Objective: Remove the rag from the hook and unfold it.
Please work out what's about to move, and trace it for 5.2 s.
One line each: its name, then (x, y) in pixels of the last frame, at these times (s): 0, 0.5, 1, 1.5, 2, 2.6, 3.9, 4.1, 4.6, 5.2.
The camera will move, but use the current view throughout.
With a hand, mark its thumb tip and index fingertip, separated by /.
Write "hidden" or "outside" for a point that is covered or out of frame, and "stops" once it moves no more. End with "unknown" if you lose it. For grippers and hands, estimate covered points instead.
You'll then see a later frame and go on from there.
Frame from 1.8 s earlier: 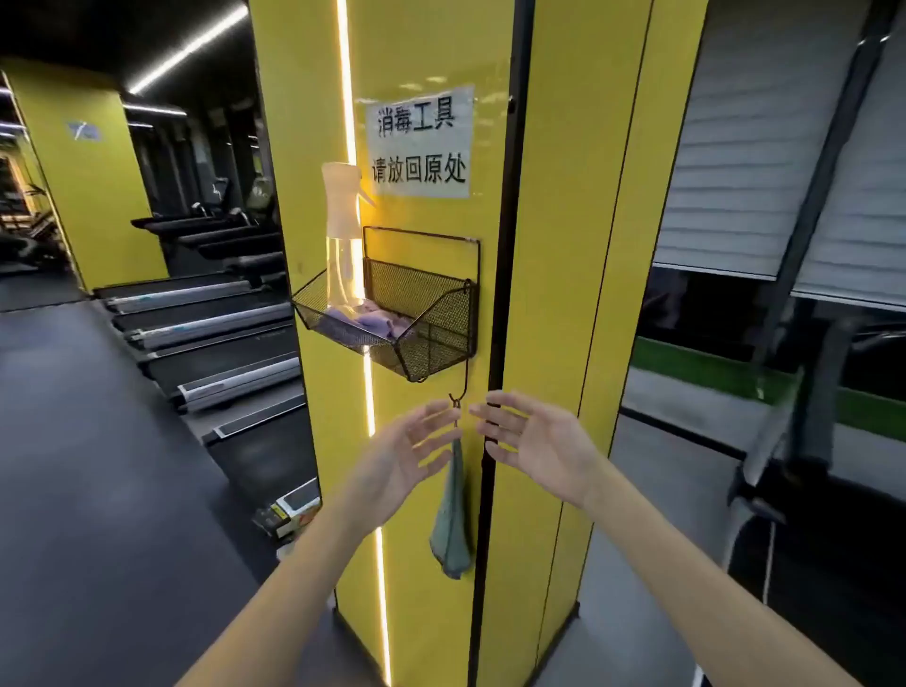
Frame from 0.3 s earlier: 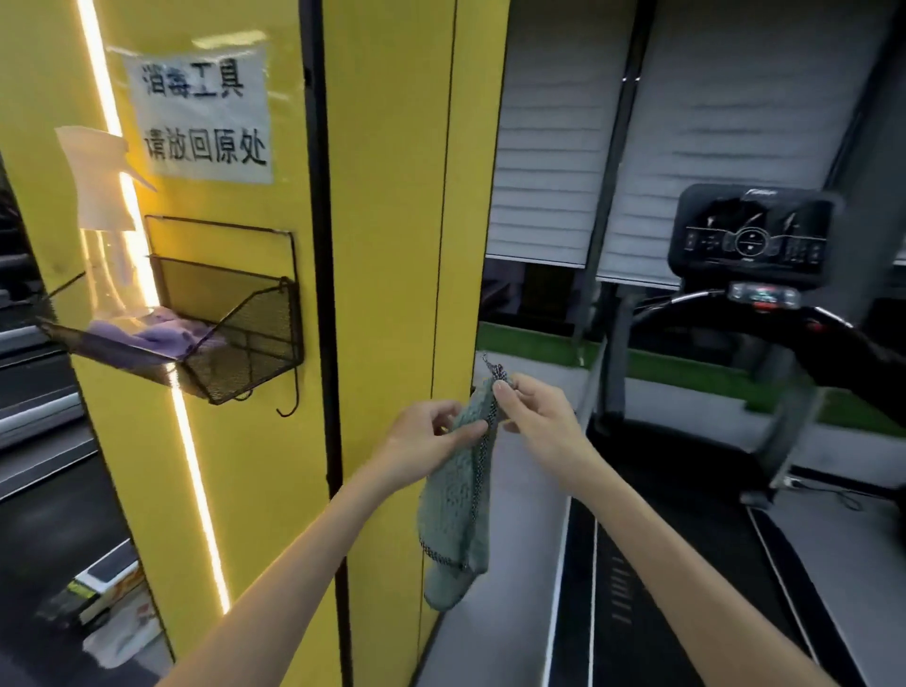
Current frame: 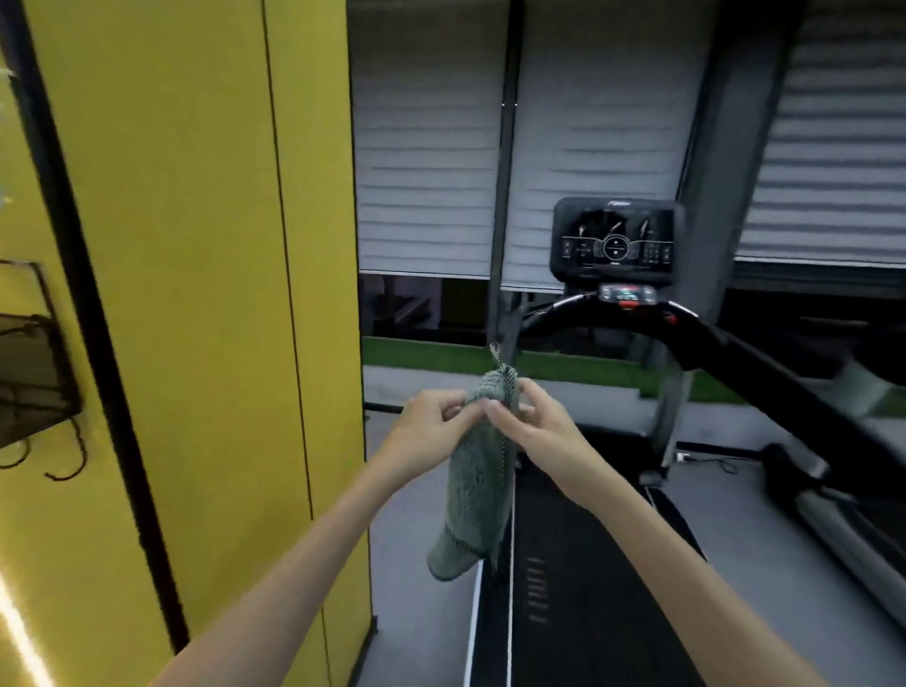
green rag: (478, 482) (662, 426) (698, 363) (707, 242) (723, 223) (695, 240) (670, 242) (669, 238) (669, 238) (669, 223)
left hand: (492, 397)/(475, 424) (640, 343)/(617, 372) (681, 321)/(679, 300) (675, 214)/(662, 219) (705, 204)/(702, 231) (676, 225)/(679, 232) (652, 234)/(648, 229) (655, 224)/(647, 228) (647, 228)/(644, 222) (641, 214)/(648, 208)
right hand: (485, 407)/(480, 391) (710, 378)/(706, 415) (711, 310)/(701, 318) (724, 196)/(718, 202) (739, 195)/(726, 203) (720, 208)/(712, 210) (695, 237)/(699, 231) (696, 234)/(699, 229) (694, 226)/(692, 224) (695, 212)/(693, 214)

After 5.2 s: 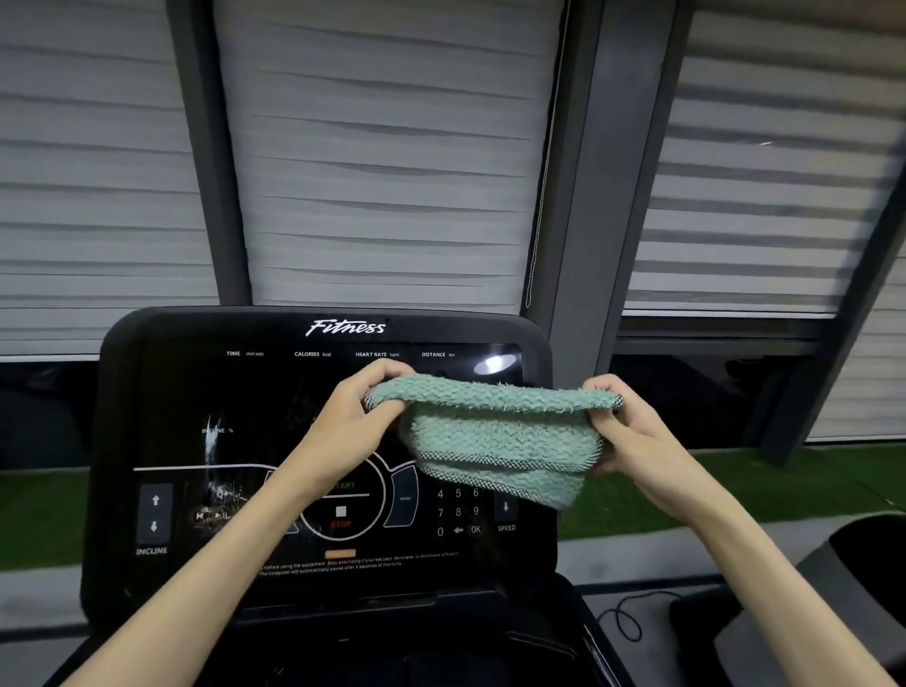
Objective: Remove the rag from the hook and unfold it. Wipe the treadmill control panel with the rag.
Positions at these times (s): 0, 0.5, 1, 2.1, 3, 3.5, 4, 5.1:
green rag: (498, 436) (494, 406) (502, 429) (503, 439) (501, 420) (523, 373) (523, 365) (519, 438)
left hand: (397, 400)/(418, 387) (395, 404)/(406, 392) (390, 411)/(424, 416) (490, 405)/(468, 372) (500, 411)/(488, 412) (450, 371)/(449, 352) (410, 357)/(395, 315) (419, 380)/(407, 334)
right hand: (584, 403)/(577, 412) (595, 405)/(588, 394) (618, 416)/(587, 425) (520, 420)/(499, 402) (511, 422)/(516, 413) (542, 394)/(534, 353) (552, 401)/(519, 356) (553, 483)/(516, 432)

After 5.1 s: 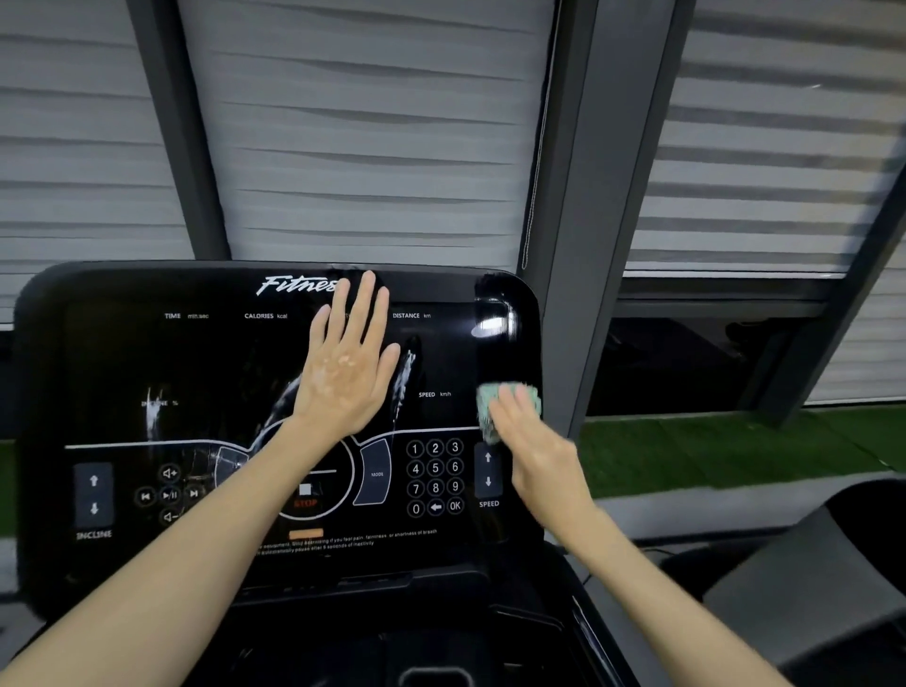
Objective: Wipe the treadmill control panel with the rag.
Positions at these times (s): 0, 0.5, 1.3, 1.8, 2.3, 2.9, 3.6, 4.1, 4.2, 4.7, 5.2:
green rag: (504, 408) (509, 480) (508, 549) (500, 406) (481, 433) (475, 379) (459, 513) (458, 343) (453, 291) (422, 457) (406, 392)
left hand: (390, 344)/(376, 292) (391, 344)/(376, 292) (392, 344)/(377, 292) (391, 344)/(376, 292) (390, 344)/(376, 292) (391, 343)/(376, 290) (391, 344)/(376, 291) (352, 324)/(347, 275) (334, 315)/(328, 267) (326, 317)/(322, 267) (326, 317)/(323, 267)
right hand: (540, 455)/(501, 401) (555, 511)/(501, 468) (560, 606)/(500, 539) (548, 445)/(497, 400) (526, 476)/(475, 427) (531, 423)/(470, 375) (506, 544)/(448, 512) (510, 378)/(451, 335) (502, 336)/(448, 287) (466, 496)/(410, 449) (452, 418)/(403, 389)

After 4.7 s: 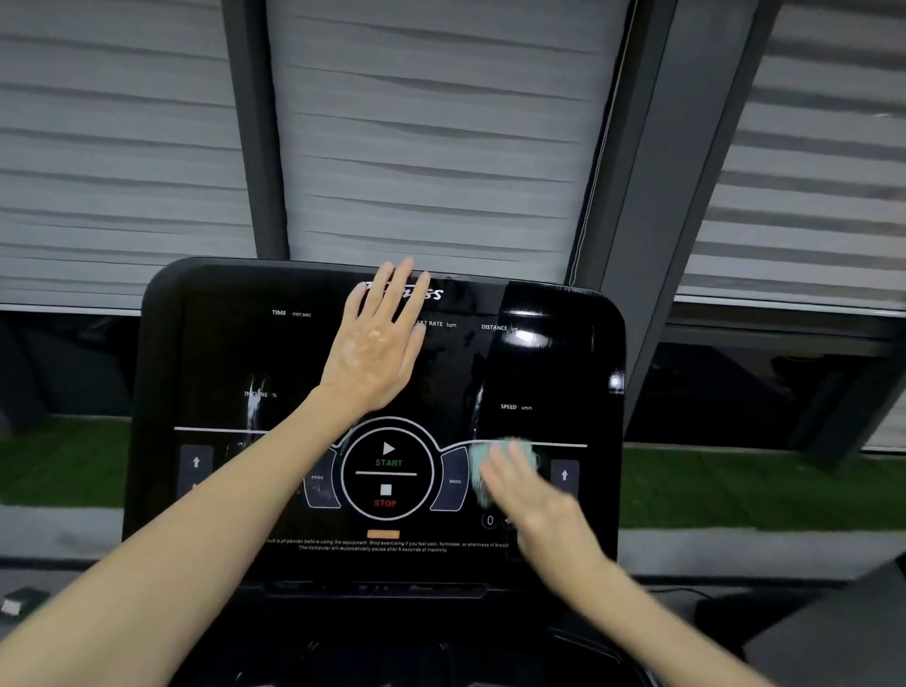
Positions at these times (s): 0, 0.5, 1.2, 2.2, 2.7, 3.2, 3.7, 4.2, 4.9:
green rag: (500, 469) (490, 403) (460, 519) (443, 444) (433, 450) (436, 309) (402, 549) (396, 277) (362, 548)
left hand: (418, 323)/(416, 275) (418, 323)/(418, 275) (418, 323)/(417, 276) (417, 323)/(418, 276) (413, 328)/(413, 278) (328, 321)/(330, 271) (311, 323)/(309, 274) (292, 330)/(298, 283) (292, 331)/(298, 283)
right hand: (544, 512)/(488, 460) (538, 433)/(486, 399) (506, 555)/(446, 514) (482, 483)/(431, 440) (483, 489)/(419, 447) (466, 364)/(429, 309) (452, 604)/(389, 549) (438, 327)/(408, 281) (395, 593)/(344, 549)

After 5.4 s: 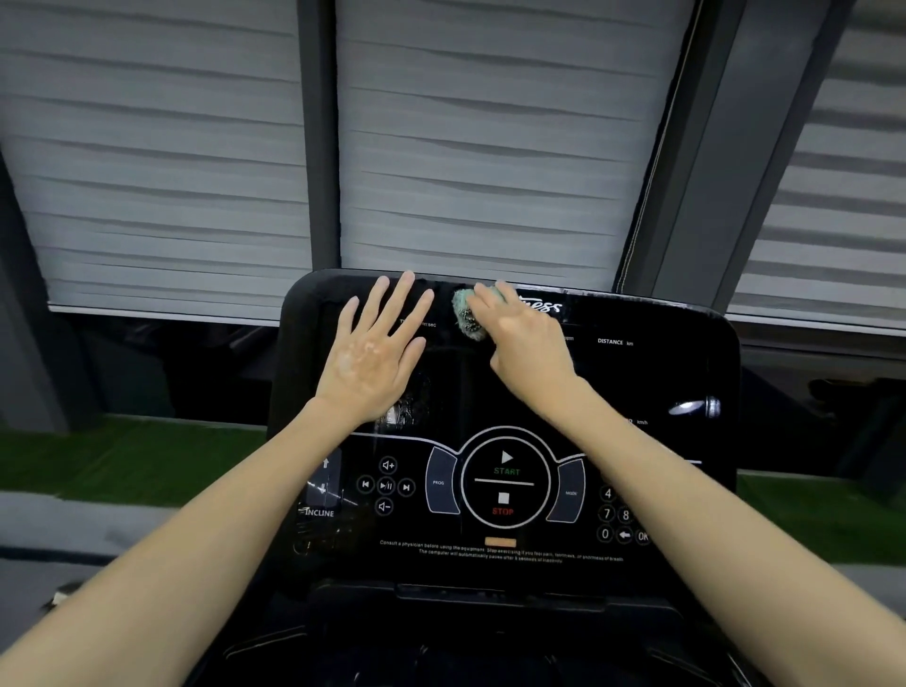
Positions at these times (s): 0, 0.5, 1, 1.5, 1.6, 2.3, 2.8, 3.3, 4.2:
green rag: (476, 313) (446, 546) (436, 370) (432, 425) (425, 498) (414, 329) (374, 517) (383, 349) (339, 553)
left hand: (417, 340)/(421, 294) (414, 337)/(420, 293) (372, 348)/(365, 300) (370, 349)/(365, 299) (370, 349)/(365, 300) (363, 347)/(363, 302) (348, 338)/(349, 291) (343, 337)/(349, 291) (340, 339)/(350, 292)
right hand: (521, 358)/(486, 309) (485, 591)/(437, 545) (481, 413)/(440, 369) (472, 459)/(430, 418) (465, 521)/(423, 492) (453, 373)/(418, 332) (418, 553)/(367, 506) (430, 388)/(387, 341) (389, 573)/(327, 539)

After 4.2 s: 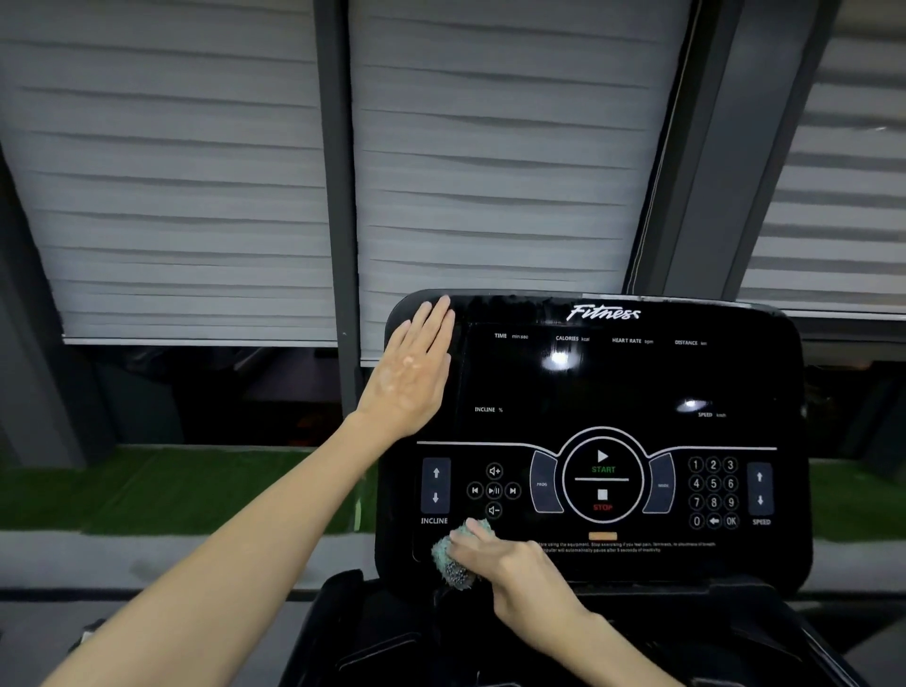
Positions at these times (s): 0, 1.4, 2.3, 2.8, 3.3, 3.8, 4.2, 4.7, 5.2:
green rag: (459, 557) (461, 319) (460, 324) (456, 502) (462, 411) (452, 559) (472, 467) (485, 562) (423, 507)
left hand: (442, 355)/(445, 310) (462, 309)/(460, 297) (456, 315)/(464, 300) (457, 503)/(469, 486) (461, 400)/(466, 388) (454, 554)/(458, 541) (472, 458)/(473, 446) (468, 560)/(491, 555) (410, 500)/(429, 487)
right hand: (507, 572)/(447, 543) (524, 325)/(532, 290) (520, 329)/(534, 288) (521, 331)/(536, 289) (521, 364)/(540, 322) (522, 408)/(540, 365) stops

